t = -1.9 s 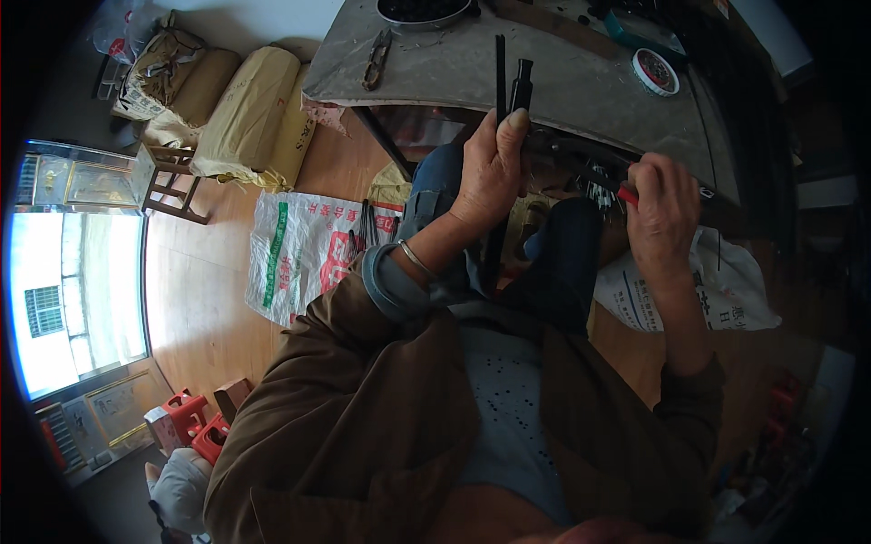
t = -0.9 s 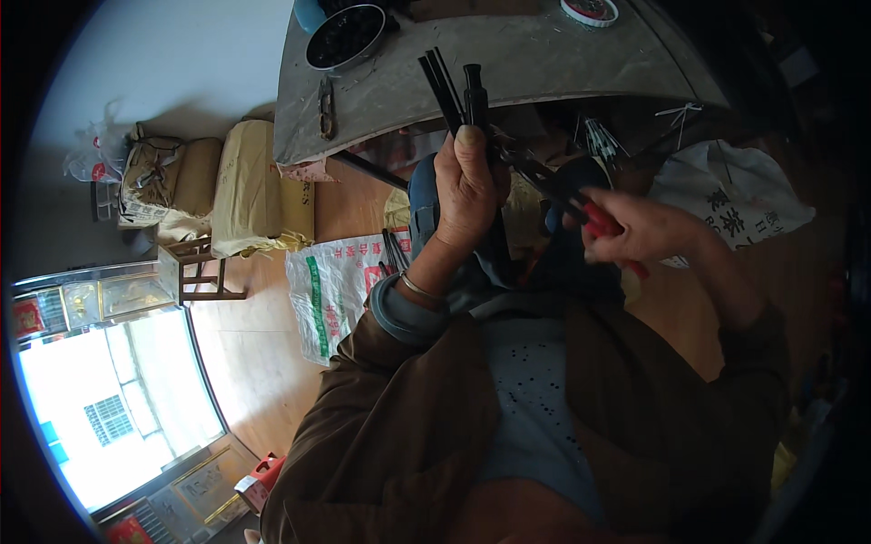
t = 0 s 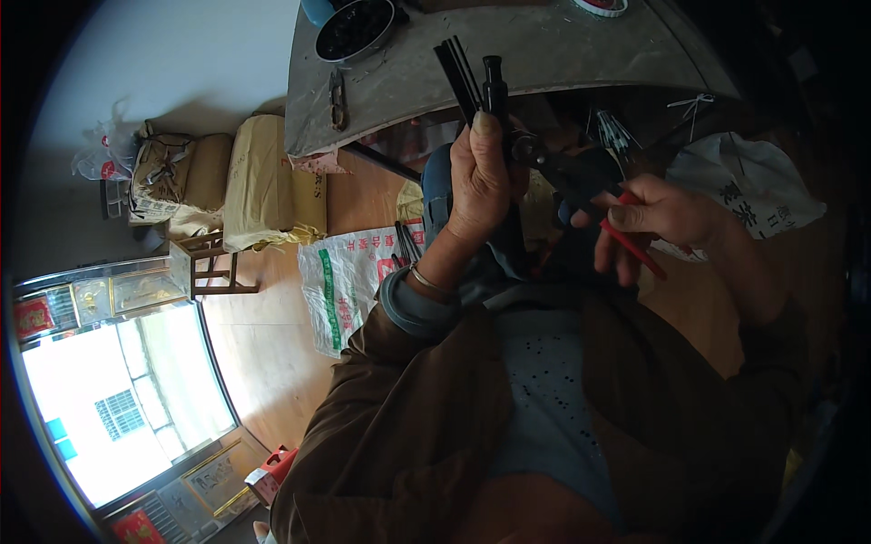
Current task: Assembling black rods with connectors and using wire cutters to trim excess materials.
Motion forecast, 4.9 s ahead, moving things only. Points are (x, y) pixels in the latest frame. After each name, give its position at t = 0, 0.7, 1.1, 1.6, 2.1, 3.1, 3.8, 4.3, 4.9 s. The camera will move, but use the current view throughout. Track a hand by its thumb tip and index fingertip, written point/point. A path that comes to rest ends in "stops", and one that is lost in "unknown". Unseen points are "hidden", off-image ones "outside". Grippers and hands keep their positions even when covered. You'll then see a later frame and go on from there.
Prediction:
red-handled wire cutters: (596, 201) (616, 168) (609, 157) (611, 138) (586, 211) (587, 196) (608, 192) (596, 195) (592, 191)
left hand: (477, 112)/(521, 140) (488, 104)/(528, 136) (472, 101)/(511, 125) (498, 98)/(518, 128) (499, 98)/(523, 123) (467, 99)/(514, 130) (512, 112)/(525, 127) (491, 107)/(527, 128) (476, 91)/(528, 126)
right hand: (606, 202)/(590, 224) (623, 213)/(649, 225) (643, 180)/(649, 150) (645, 148)/(650, 125) (610, 232)/(599, 226) (606, 223)/(600, 222) (628, 241)/(614, 223) (631, 236)/(626, 241) (602, 206)/(590, 224)

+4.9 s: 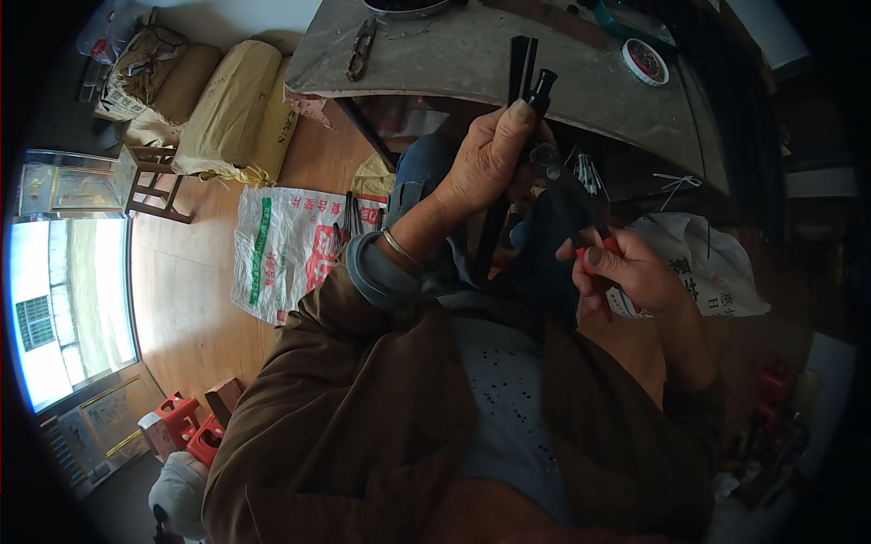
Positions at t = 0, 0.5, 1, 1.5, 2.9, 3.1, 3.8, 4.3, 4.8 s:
bundle of black rods: (509, 163) (514, 158) (499, 146) (496, 132) (500, 162) (495, 152) (480, 153) (479, 156) (482, 160)
red-handled wire cutters: (581, 227) (575, 229) (652, 105) (634, 46) (572, 80) (591, 99) (553, 112) stops
left hand: (519, 98)/(544, 147) (533, 98)/(554, 146) (504, 74)/(521, 114) (498, 75)/(519, 115) (495, 107)/(522, 145) (487, 96)/(527, 113) (474, 85)/(523, 100) stops
right hand: (590, 244)/(567, 255) (577, 240)/(564, 284) (655, 122)/(666, 117) (639, 56)/(649, 54) (538, 88)/(528, 100) (546, 101)/(532, 112) (519, 122)/(509, 134) stops

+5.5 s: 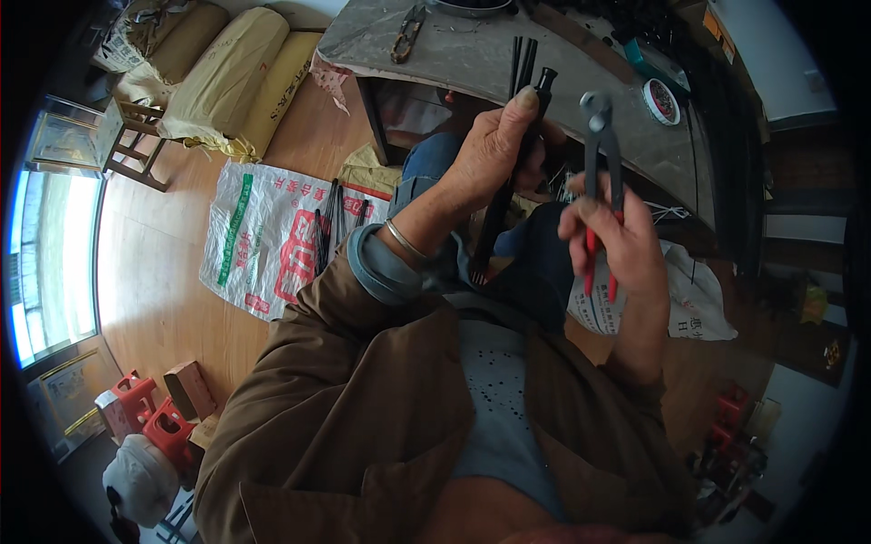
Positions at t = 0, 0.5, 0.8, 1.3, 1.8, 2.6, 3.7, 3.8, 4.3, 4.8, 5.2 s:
bundle of black rods: (514, 163) (542, 171) (543, 172) (545, 170) (519, 164) (622, 236) (575, 215) (562, 232) (554, 203) (542, 167) (540, 155)
red-handled wire cutters: (602, 188) (595, 252) (602, 257) (617, 240) (598, 141) (622, 118) stops
left hand: (525, 87)/(559, 143) (567, 104)/(578, 173) (560, 109)/(576, 177) (563, 103)/(575, 170) (549, 93)/(545, 118) (578, 186)/(561, 202) (622, 160)/(602, 180) (616, 211)/(587, 218) (614, 139)/(606, 162) (487, 10)/(476, 1) (557, 59)/(571, 73)
right hand: (584, 196)/(571, 188) (591, 247)/(559, 243) (585, 257)/(569, 264) (605, 249)/(592, 243) (588, 160)/(607, 152) (676, 267)/(658, 253) (581, 199)/(584, 212) (576, 217)/(580, 231) (566, 177)/(565, 177) (553, 148)/(547, 144) (551, 135)/(540, 135)

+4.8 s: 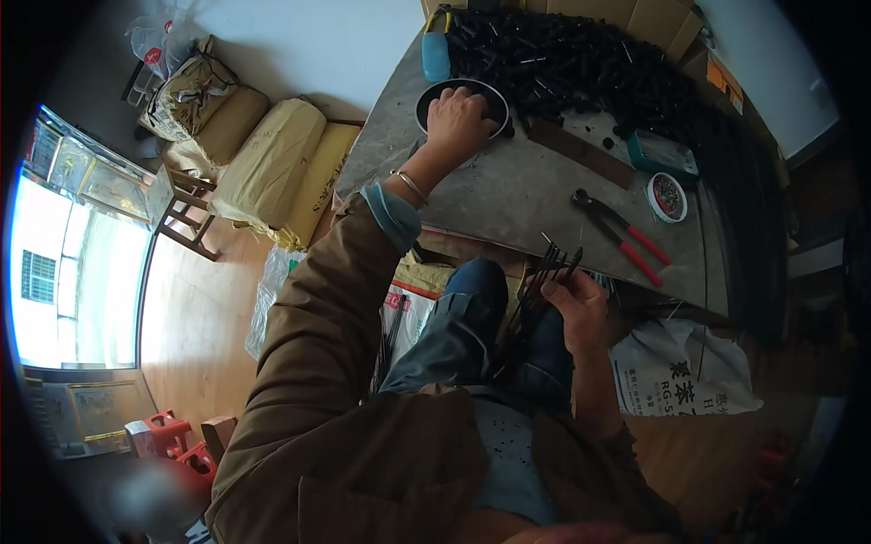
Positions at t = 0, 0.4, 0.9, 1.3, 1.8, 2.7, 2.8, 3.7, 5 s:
bundle of black rods: (536, 302) (536, 290) (543, 311) (535, 312) (529, 311) (539, 310) (543, 313) (543, 334) (531, 320)
small black plastic connector: hidden (558, 212) (558, 225) (545, 236) (532, 247) (552, 247) (553, 250) (559, 281) (548, 255)
left hand: (492, 128)/(481, 118) (546, 197)/(564, 205) (548, 215)/(564, 215) (529, 224)/(548, 225) (521, 233)/(545, 240) (549, 261)/(555, 236) (549, 263)/(558, 242) (553, 294)/(569, 268) (560, 265)/(556, 244)
right hand: (547, 283)/(543, 278) (545, 271)/(538, 268) (548, 290)/(541, 286) (532, 288)/(528, 287) (522, 289)/(517, 286) (539, 279)/(529, 277) (549, 283)/(536, 279) (540, 307)/(542, 317) (543, 295)/(546, 297)

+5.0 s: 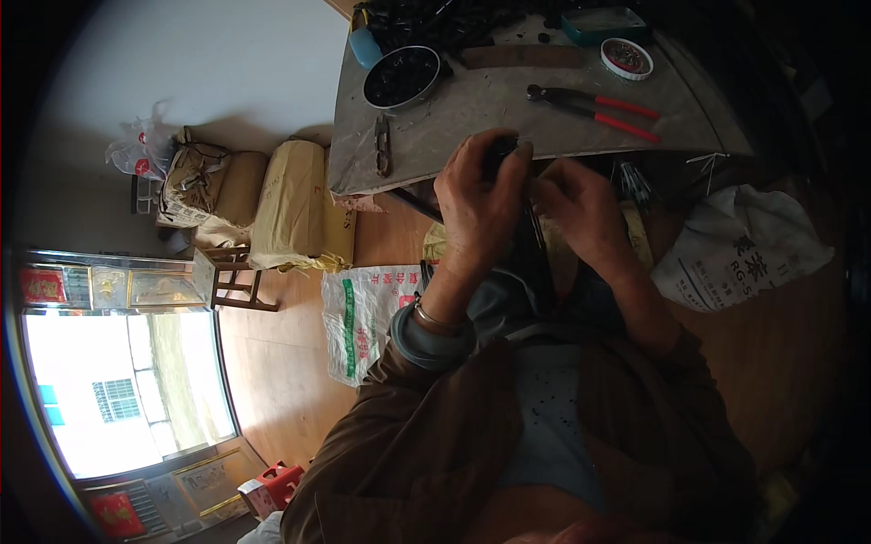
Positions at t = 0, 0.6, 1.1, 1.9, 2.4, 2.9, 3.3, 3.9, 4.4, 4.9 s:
bundle of black rods: (527, 220) (533, 229) (526, 235) (501, 236) (500, 242) (491, 238) (495, 239) (496, 246) (491, 247) (492, 258)
red-handled wire cutters: (593, 109) (593, 109) (593, 109) (593, 109) (593, 109) (597, 77) (579, 154) (569, 256) (572, 229) (582, 210)
small black plastic connector: (505, 150) (513, 166) (509, 174) (485, 178) hidden hidden hidden hidden hidden hidden
left hand: (520, 152)/(509, 137) (533, 181)/(523, 160) (539, 188)/(537, 184) (439, 152)/(504, 193) (459, 170)/(513, 181) (435, 154)/(505, 176) (440, 150)/(511, 168) (466, 159)/(528, 191) (457, 166)/(517, 197) (459, 165)/(522, 196)
right hand: (530, 193)/(538, 196) (538, 192)/(540, 204) (532, 200)/(538, 214) (514, 171)/(523, 172) (542, 134)/(548, 139) (597, 94)/(607, 95) (594, 165)/(589, 146) (576, 288)/(569, 274) (581, 264)/(583, 249) (593, 225)/(584, 206)

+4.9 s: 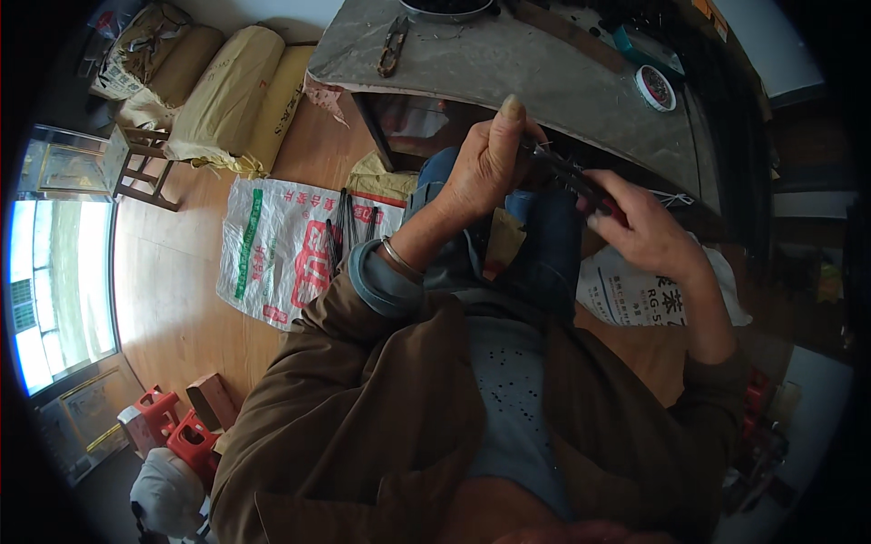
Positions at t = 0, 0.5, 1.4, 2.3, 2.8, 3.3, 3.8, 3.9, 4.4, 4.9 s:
bundle of black rods: (493, 204) (500, 213) (506, 221) (503, 188) (511, 168) (512, 163) (481, 189) (480, 186) (460, 191) (454, 190)
red-handled wire cutters: (591, 193) (587, 234) (589, 248) (607, 177) (643, 73) (648, 92) (545, 107) (542, 104) (520, 103) (505, 124)
small black plastic connector: hidden hidden hidden (512, 146) (517, 133) (518, 121) hidden hidden hidden hidden
left hand: (507, 95)/(542, 155) (532, 107)/(555, 179) (545, 121)/(560, 191) (503, 96)/(542, 149) (506, 87)/(544, 139) (505, 92)/(544, 108) (494, 134)/(509, 105) (490, 133)/(502, 100) (441, 124)/(478, 104) (422, 117)/(476, 102)
right hand: (596, 211)/(591, 190) (586, 232)/(566, 246) (586, 240)/(572, 270) (618, 182)/(614, 157) (647, 83)/(652, 77) (634, 68)/(630, 81) (516, 94)/(513, 120) (506, 90)/(511, 109) (489, 100)/(488, 113) (472, 125)/(466, 139)

